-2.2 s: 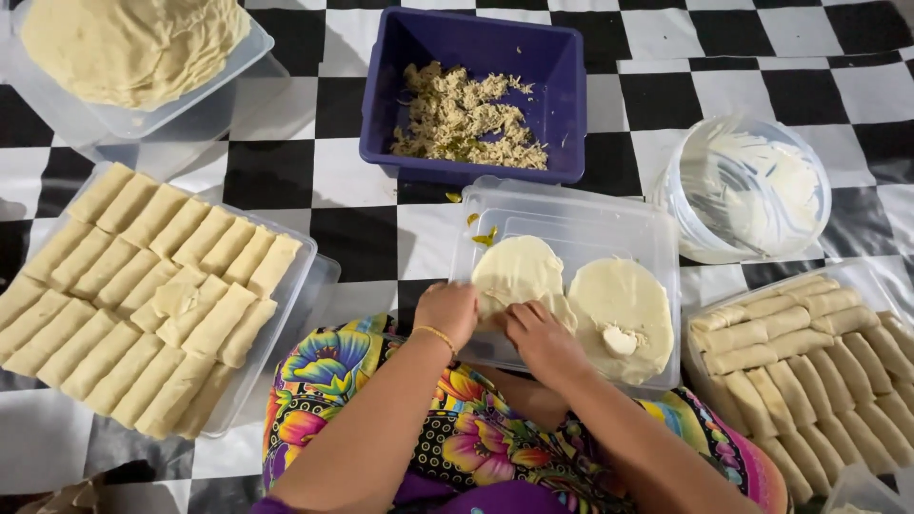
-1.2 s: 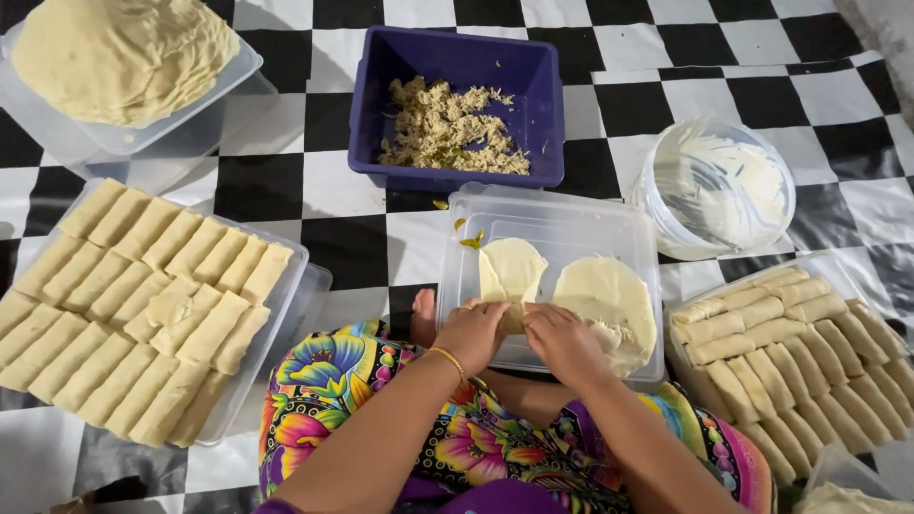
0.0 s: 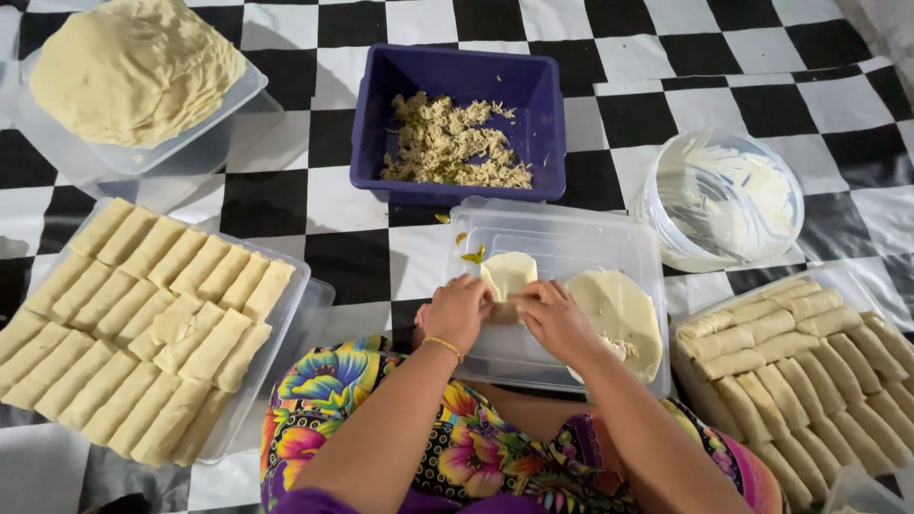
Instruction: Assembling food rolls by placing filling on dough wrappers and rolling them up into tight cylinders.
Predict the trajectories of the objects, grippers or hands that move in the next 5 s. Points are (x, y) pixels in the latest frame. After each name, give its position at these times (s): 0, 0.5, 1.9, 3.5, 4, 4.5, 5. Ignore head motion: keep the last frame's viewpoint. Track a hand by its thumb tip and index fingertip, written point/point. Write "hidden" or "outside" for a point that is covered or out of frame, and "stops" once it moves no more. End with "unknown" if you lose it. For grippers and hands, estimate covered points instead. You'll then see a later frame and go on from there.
dough wrapper rolled with filling: (507, 284) (508, 286) (515, 267) (195, 292) (150, 312) hidden hidden
dough wrapper rolled with filling: (614, 324) (614, 324) (614, 324) (614, 324) (614, 324) (614, 324) (586, 334)
left hand: (496, 305)/(487, 297) (491, 294)/(494, 287) (498, 275)/(499, 263) (192, 313)/(200, 275) (158, 332)/(150, 308) (146, 313)/(116, 289) (547, 374)/(547, 362)
right hand: (524, 316)/(515, 306) (532, 300)/(520, 293) (534, 280)/(525, 259) unknown

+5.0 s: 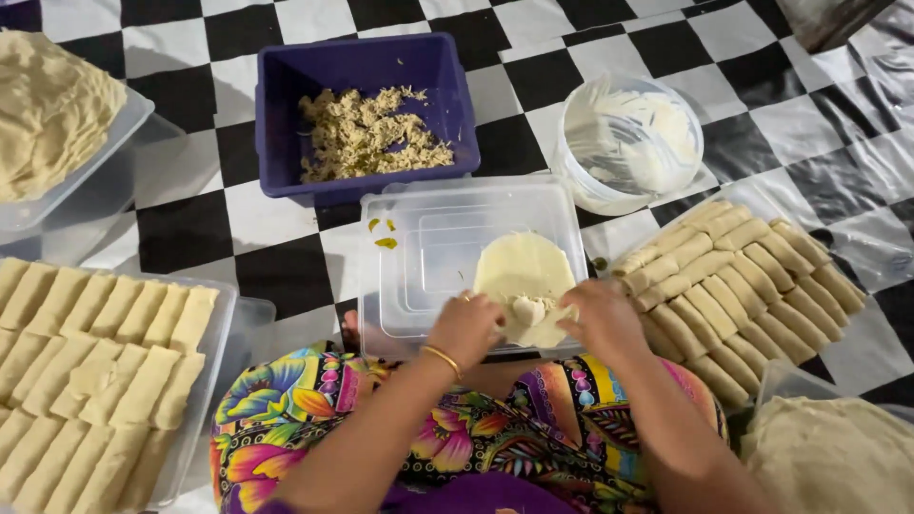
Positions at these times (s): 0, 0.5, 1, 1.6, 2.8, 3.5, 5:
dough wrapper rolled with filling: (526, 288) (528, 283) (522, 279) (524, 275) (531, 274) (529, 272) (539, 253)
left hand: (495, 333)/(493, 323) (515, 318)/(505, 317) (507, 302)/(497, 306) (504, 301)/(495, 303) (508, 308)/(511, 305) (523, 329)/(523, 291) (523, 260)/(527, 252)
right hand: (566, 330)/(569, 310) (549, 341)/(558, 332) (539, 314)/(556, 301) (557, 302)/(558, 295) (576, 298)/(584, 294) (547, 296)/(545, 287) (558, 257)/(549, 253)

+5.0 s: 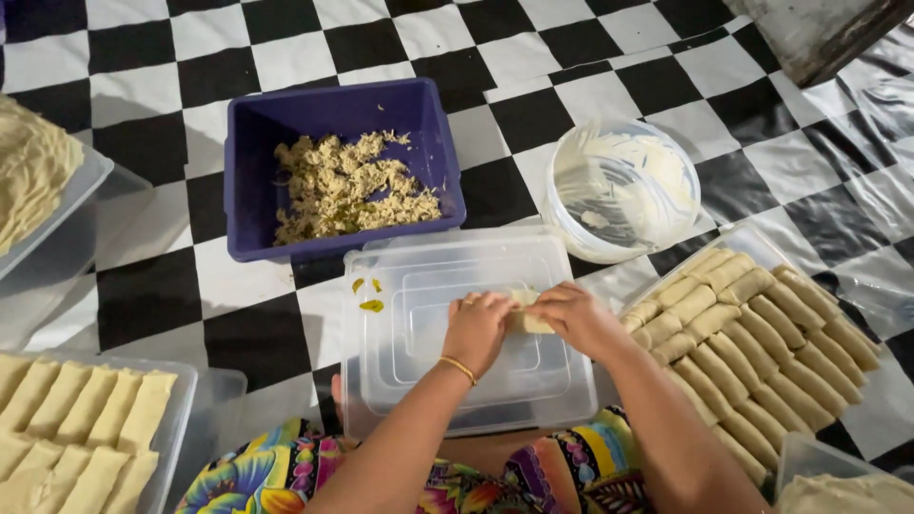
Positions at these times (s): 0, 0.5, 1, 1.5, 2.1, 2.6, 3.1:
dough wrapper rolled with filling: (526, 313) (528, 303) (529, 289) (521, 307) (467, 356) (373, 419) outside
left hand: (508, 320)/(513, 310) (515, 320)/(508, 304) (514, 304)/(513, 283) (481, 276)/(531, 283) (397, 329)/(477, 326) (298, 393)/(383, 382) outside
right hand: (545, 319)/(536, 315) (549, 317)/(544, 297) (547, 304)/(538, 280) (542, 296)/(538, 271) (504, 353)/(505, 358) (441, 404)/(438, 385) (556, 340)/(557, 331)

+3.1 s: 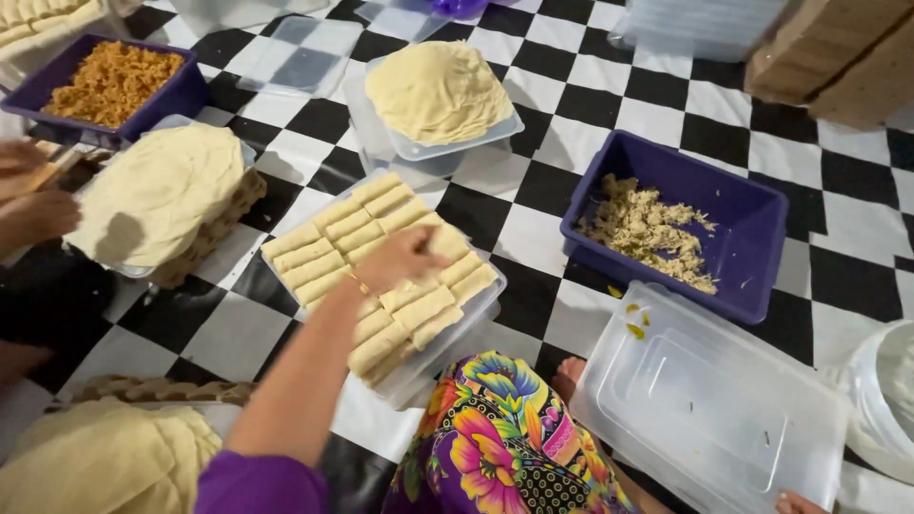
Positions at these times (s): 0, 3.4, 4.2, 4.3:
left hand: (439, 266)/(438, 250) (548, 279)/(548, 273) (546, 284)/(543, 284) (546, 288)/(541, 289)
right hand: (767, 482)/(771, 476) outside outside outside

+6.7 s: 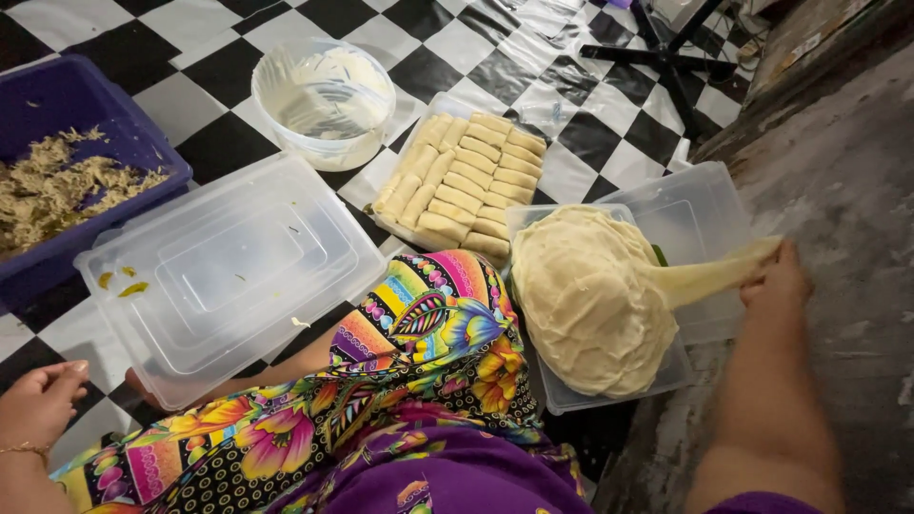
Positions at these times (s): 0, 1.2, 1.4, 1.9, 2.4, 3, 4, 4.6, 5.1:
thin round dough wrapper: (703, 277) (226, 272) (227, 290) (251, 301) (236, 331) (199, 286) (211, 312) stops
left hand: (80, 366)/(73, 373) (194, 299)/(178, 293) (183, 302)/(190, 300) (171, 302)/(181, 301) (190, 323)/(184, 328) (152, 314)/(149, 324) (110, 338)/(120, 339) (99, 341)/(110, 344) (98, 345)/(107, 351)
right hand: (794, 242)/(776, 246) (248, 267)/(230, 222) (260, 262)/(230, 252) (253, 259)/(254, 274) (241, 276)/(246, 285) (239, 321)/(231, 313) (579, 291)/(596, 260) (591, 298)/(603, 272) (619, 284)/(616, 279)

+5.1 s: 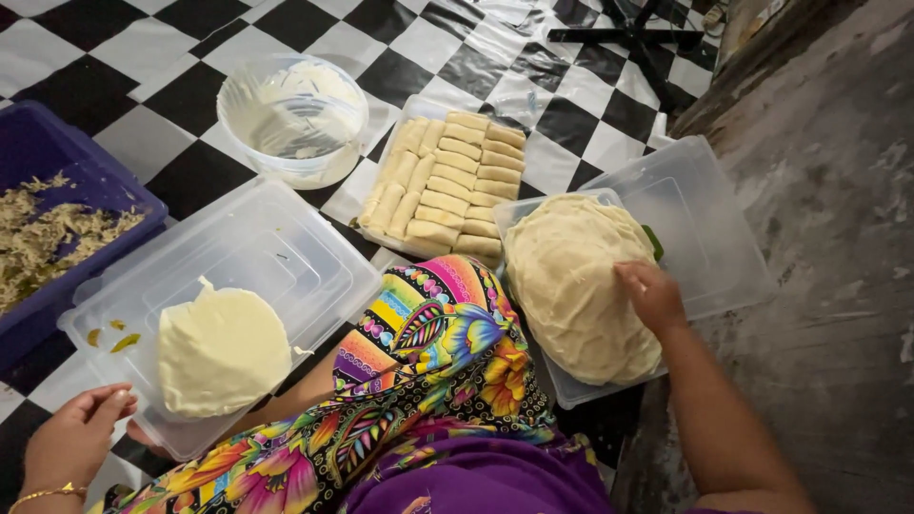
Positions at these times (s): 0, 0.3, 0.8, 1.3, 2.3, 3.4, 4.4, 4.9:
thin round dough wrapper: (583, 287) (583, 287) (583, 287) (583, 287) (586, 286) (595, 292) (595, 331) (549, 334)
left hand: (115, 398)/(124, 403) (118, 399)/(129, 402) (127, 404)/(131, 408) (124, 404)/(130, 408) (142, 395)/(146, 398) (140, 381)/(138, 374) (571, 348)/(570, 344) (504, 323)/(508, 319)
right hand: (623, 274)/(620, 269) (630, 269)/(610, 261) (633, 280)/(626, 275) (634, 285)/(636, 279) (604, 284)/(610, 274) (619, 313)/(618, 295) (607, 386)/(600, 384) (593, 330)/(570, 315)

